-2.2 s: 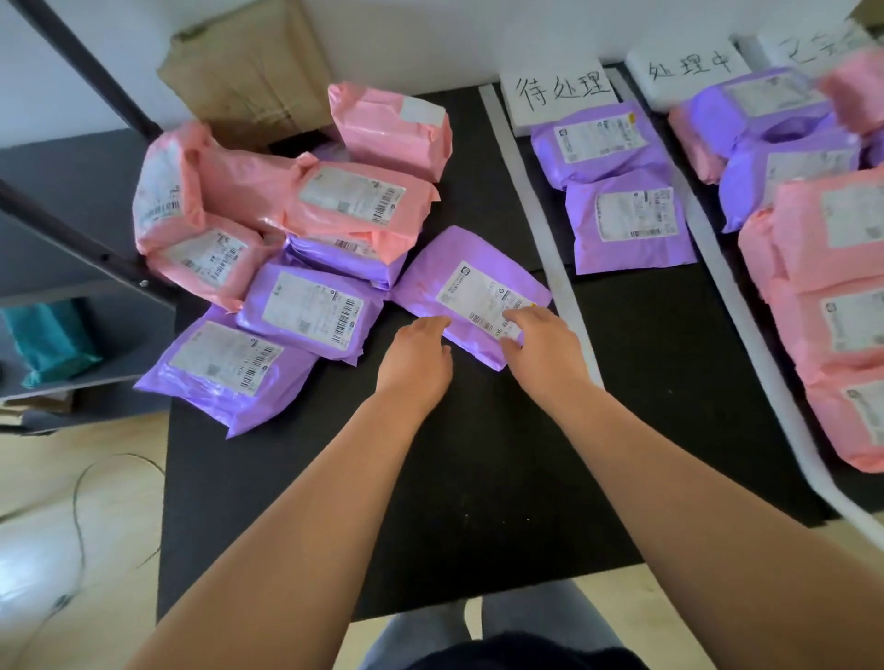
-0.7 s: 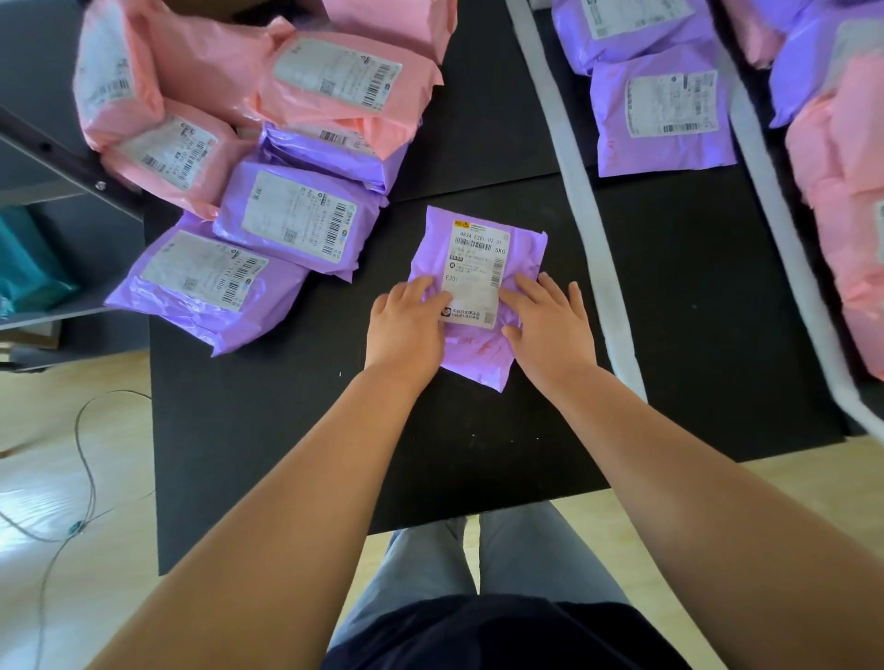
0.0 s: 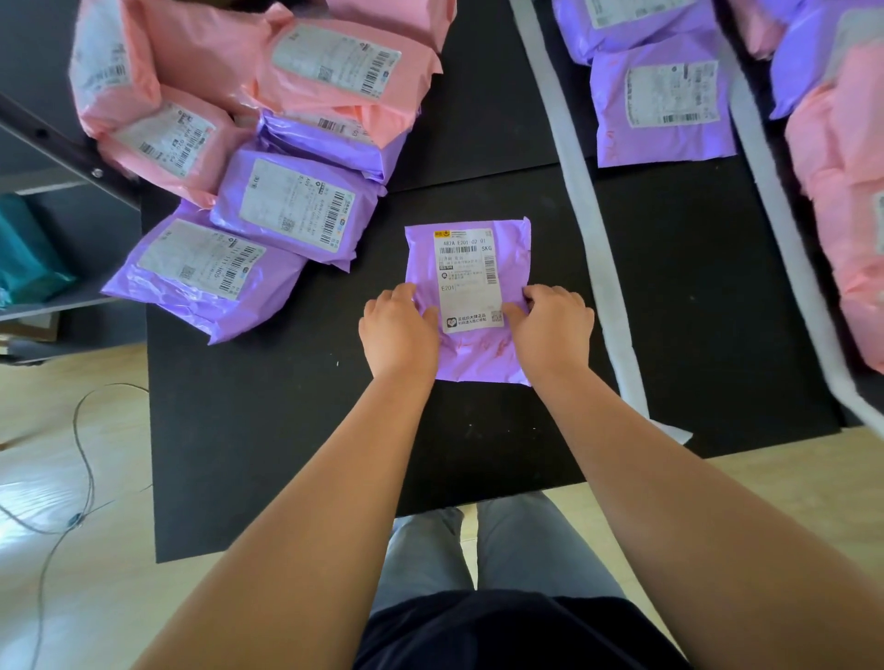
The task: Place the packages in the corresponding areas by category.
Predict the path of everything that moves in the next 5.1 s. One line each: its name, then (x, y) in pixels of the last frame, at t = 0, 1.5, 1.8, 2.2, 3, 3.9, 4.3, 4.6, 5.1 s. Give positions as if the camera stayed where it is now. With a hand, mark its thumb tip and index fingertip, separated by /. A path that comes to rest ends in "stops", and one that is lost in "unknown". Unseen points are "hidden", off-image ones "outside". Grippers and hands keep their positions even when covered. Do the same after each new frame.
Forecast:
purple mailer bag with yellow-marked label: (470, 297) (427, 84) (410, 4) (453, 22) hidden (410, 70) (524, 196) (674, 272) outside
left hand: (423, 307)/(413, 296) (308, 91)/(260, 118) (263, 32)/outside (311, 73)/(241, 19) unknown
right hand: (510, 297)/(523, 297) (574, 66)/(561, 126) outside outside unknown

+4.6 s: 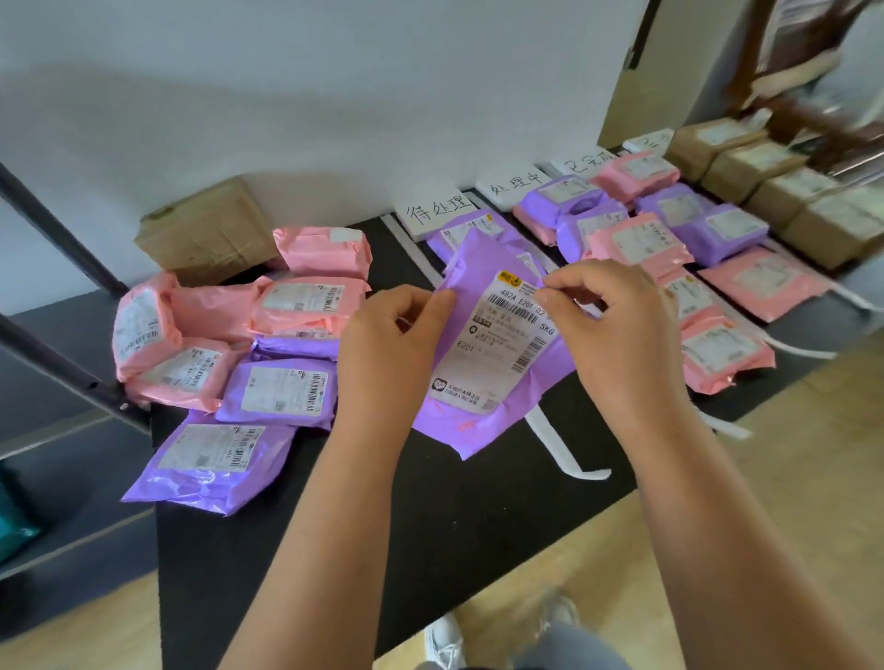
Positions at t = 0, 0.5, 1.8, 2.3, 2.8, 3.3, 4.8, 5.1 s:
purple mailer bag with yellow-marked label: (490, 341) (751, 333) outside (862, 192) (760, 169) (693, 185) (704, 187) (704, 187)
left hand: (446, 287)/(450, 323) (625, 320)/(605, 302) (864, 240)/(859, 236) (811, 193)/(812, 188) (736, 173)/(727, 170) (672, 197)/(661, 192) (771, 237)/(738, 216) (744, 327)/(701, 303)
right hand: (537, 295)/(538, 288) (859, 316)/(878, 314) outside outside (794, 161)/(778, 151) (726, 176)/(710, 173) (808, 204)/(771, 184) (769, 285)/(729, 259)

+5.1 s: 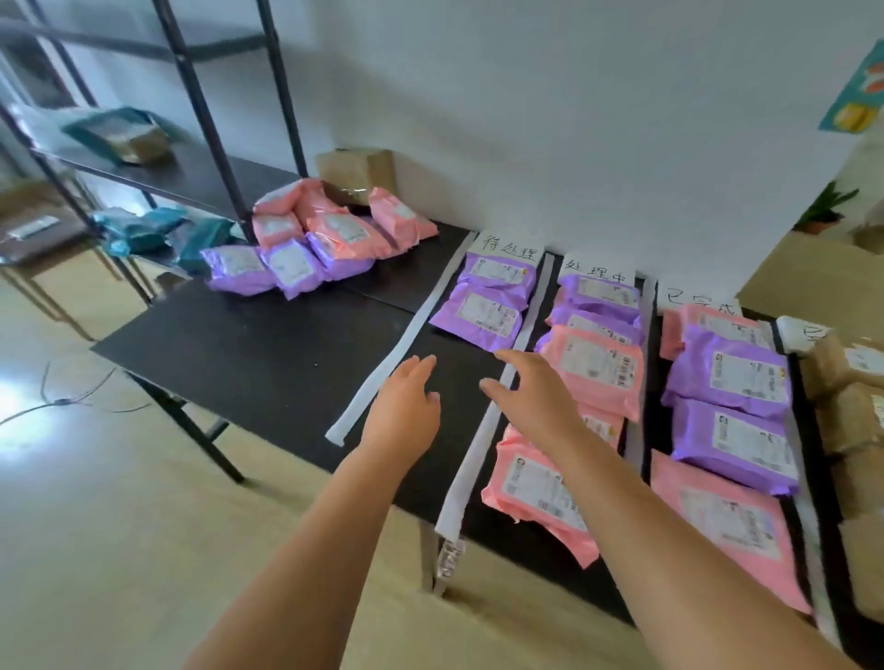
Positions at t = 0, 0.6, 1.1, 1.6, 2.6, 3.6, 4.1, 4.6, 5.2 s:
purple mailer bag with white label: (239, 268) (239, 268) (239, 268) (239, 268) (231, 294) (240, 326) (249, 282) (239, 205) (239, 201)
left hand: (431, 385)/(426, 346) (217, 368)/(217, 334) (198, 293)/(200, 272) (192, 262)/(205, 254) (217, 286)/(227, 278) (217, 302)/(215, 308) (225, 264)/(225, 262) (212, 185)/(204, 186) (205, 179)/(202, 181)
right hand: (482, 376)/(494, 345) (265, 356)/(278, 329) (256, 279)/(266, 265) (233, 272)/(250, 265) (236, 297)/(253, 287) (241, 315)/(250, 321) (251, 263)/(257, 269) (244, 179)/(258, 165) (261, 168)/(264, 165)

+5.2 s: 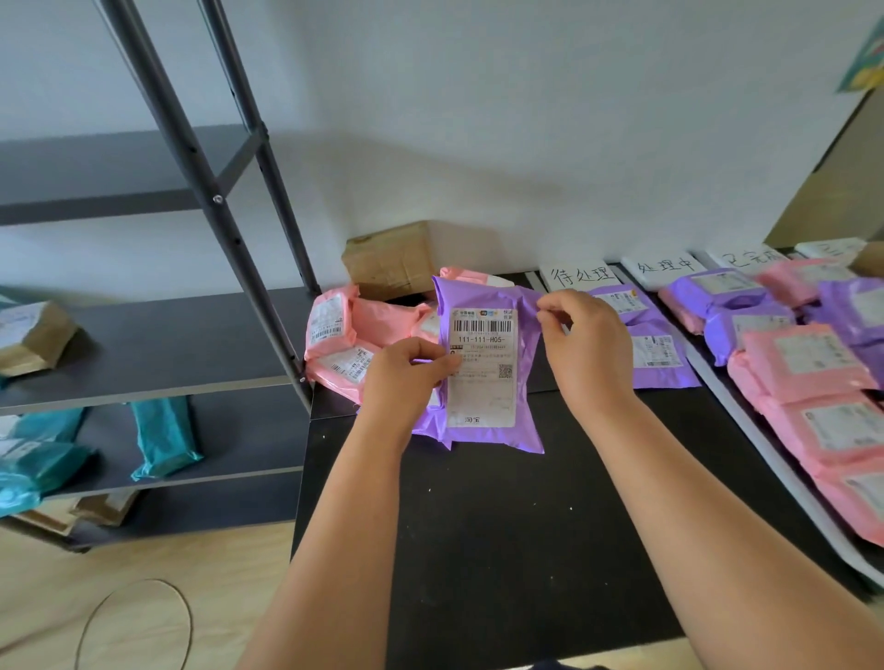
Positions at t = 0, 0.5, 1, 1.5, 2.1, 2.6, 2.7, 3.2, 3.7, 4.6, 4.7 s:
purple mailer bag with white label: (486, 365) (486, 365) (491, 361) (504, 355) (496, 350) (526, 325) (529, 325) (497, 323) stops
left hand: (455, 359)/(450, 365) (455, 354)/(453, 364) (447, 344)/(446, 357) (456, 312)/(453, 327) (426, 266)/(441, 290) (454, 285)/(469, 309) (473, 295)/(479, 311) (451, 299)/(453, 308) (454, 288)/(453, 309) (438, 271)/(431, 266) (433, 264)/(428, 255)
right hand: (546, 311)/(541, 306) (560, 311)/(553, 315) (541, 319)/(546, 326) (542, 322)/(533, 332) (536, 313)/(528, 322) (573, 285)/(560, 306) (574, 284)/(565, 306) (531, 321)/(533, 333) (555, 309)/(543, 328) (547, 334)/(540, 333) (546, 340)/(540, 335)

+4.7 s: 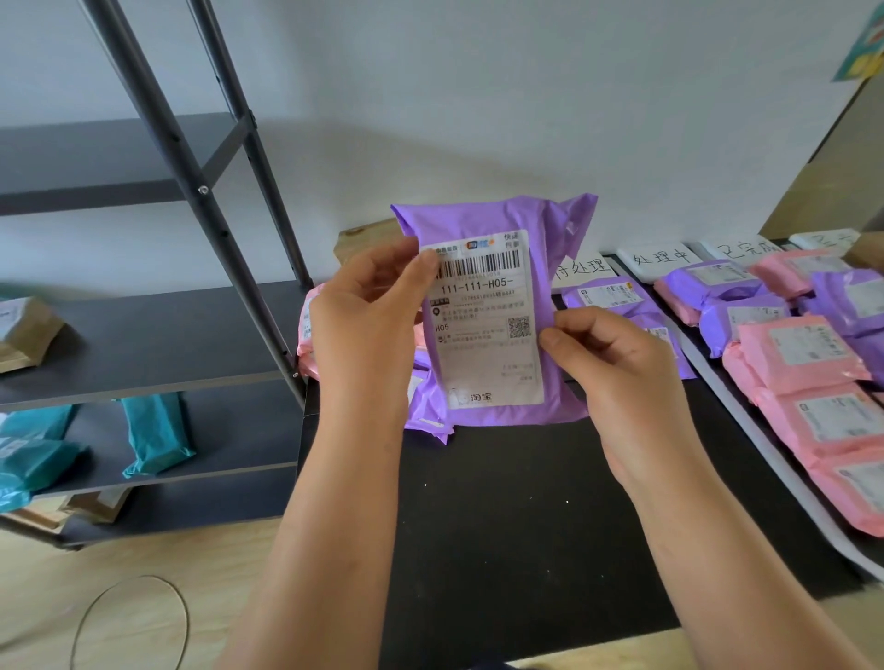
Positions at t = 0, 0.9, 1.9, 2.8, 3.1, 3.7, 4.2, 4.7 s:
purple mailer bag with white label: (492, 311) (495, 322) (637, 447) outside outside outside (871, 426) (848, 417)
left hand: (427, 257)/(421, 247) (429, 272)/(436, 273) (664, 397)/(683, 394) outside outside outside/(868, 385) (855, 429)/(834, 421) (835, 423)/(809, 412)
right hand: (543, 334)/(537, 330) (565, 331)/(555, 324) (716, 434)/(714, 426) outside outside outside outside outside

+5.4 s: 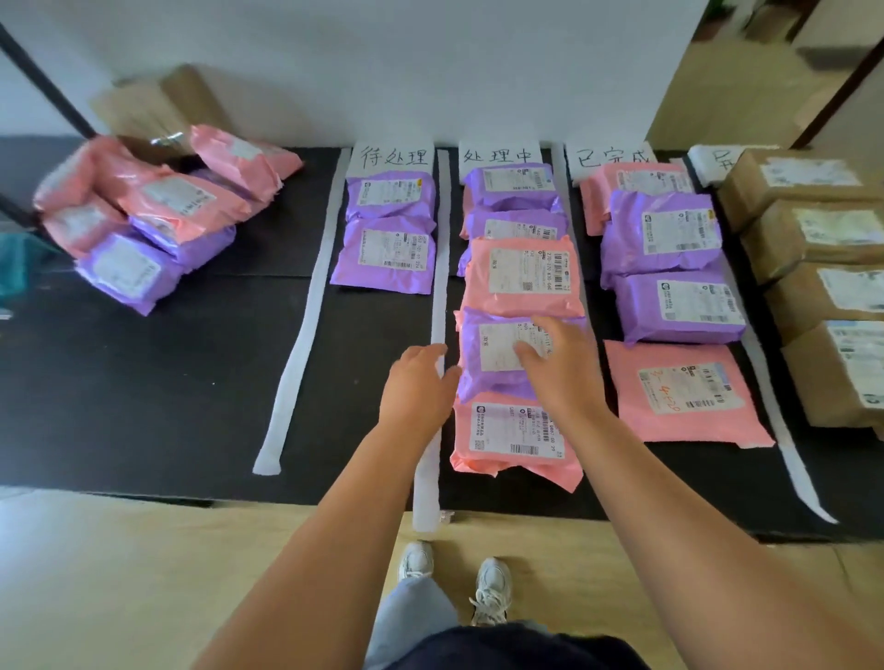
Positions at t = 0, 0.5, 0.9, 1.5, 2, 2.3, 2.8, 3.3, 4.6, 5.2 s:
pink mailer bag with white label: (186, 202) (186, 202) (186, 202) (186, 202) (186, 202) (194, 208) (177, 203) (140, 186) (4, 127) outside
left hand: (456, 360)/(441, 336) (244, 371)/(236, 351) (10, 402)/(22, 380) (24, 301)/(49, 290) (88, 246)/(110, 234) (110, 232)/(129, 223) (86, 216)/(109, 207) (25, 164)/(42, 146) outside outside
right hand: (522, 343)/(527, 322) (321, 348)/(328, 317) (97, 384)/(112, 351) (126, 276)/(137, 258) (170, 230)/(190, 220) (181, 223)/(200, 232) (193, 211)/(191, 212) (137, 151)/(128, 148) outside outside

